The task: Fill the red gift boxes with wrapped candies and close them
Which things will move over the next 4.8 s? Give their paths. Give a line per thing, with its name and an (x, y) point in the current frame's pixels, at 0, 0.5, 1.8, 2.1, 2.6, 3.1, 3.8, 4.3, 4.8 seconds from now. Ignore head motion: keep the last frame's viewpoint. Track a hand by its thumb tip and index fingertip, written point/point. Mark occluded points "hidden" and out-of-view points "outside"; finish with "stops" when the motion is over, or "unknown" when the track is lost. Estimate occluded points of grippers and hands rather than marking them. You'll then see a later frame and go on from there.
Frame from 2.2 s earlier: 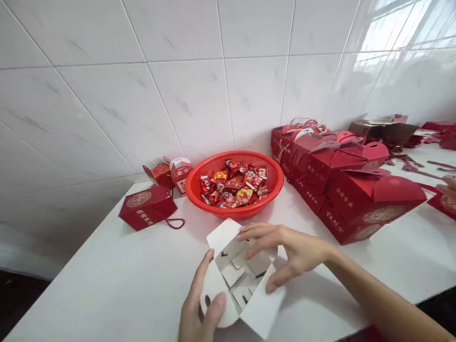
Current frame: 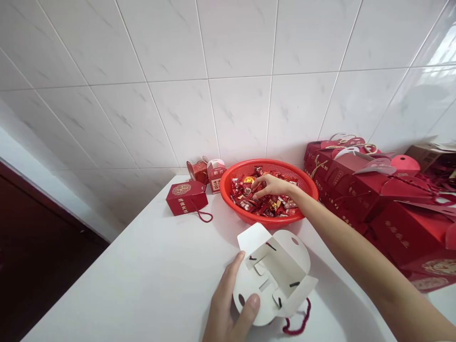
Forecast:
right hand: (253, 199)/(252, 191) (258, 193)/(257, 186) (260, 199)/(265, 199) (262, 187)/(264, 191) (262, 268)/(263, 272) (259, 239)/(255, 232) (292, 198)/(277, 192) (272, 185)/(268, 183) (300, 300)/(278, 251)

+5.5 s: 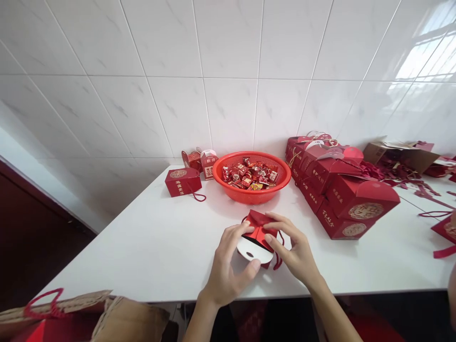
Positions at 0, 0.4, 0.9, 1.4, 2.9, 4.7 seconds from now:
left hand: (255, 258)/(250, 224) (262, 227)/(258, 213) (254, 225)/(257, 221) (244, 219)/(238, 207) (285, 268)/(289, 271) (283, 271)/(290, 274)
right hand: (266, 234)/(262, 228) (282, 234)/(279, 235) (274, 253)/(277, 231) (297, 242)/(298, 219) unknown

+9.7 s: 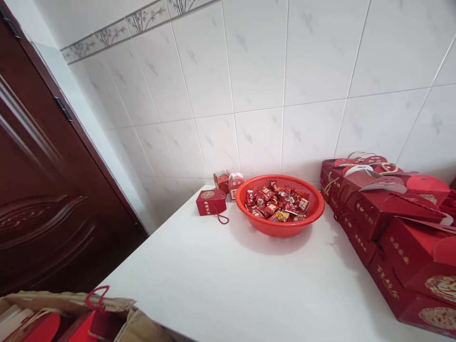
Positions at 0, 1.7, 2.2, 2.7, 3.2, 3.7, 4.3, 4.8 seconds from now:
orange-red floral gift box: hidden hidden (216, 258) (221, 257) (233, 262) (234, 263) (248, 277) (254, 286)

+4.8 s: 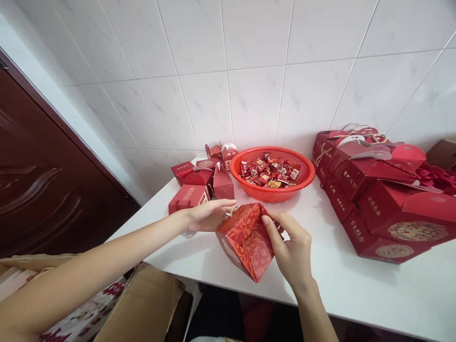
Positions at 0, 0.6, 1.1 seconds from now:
orange-red floral gift box: (249, 237) (252, 230) (249, 219)
left hand: (239, 204)/(246, 218) (225, 212)/(239, 210) (217, 217)/(235, 216)
right hand: (268, 219)/(261, 218) (283, 215)/(275, 211) (281, 223)/(279, 202)

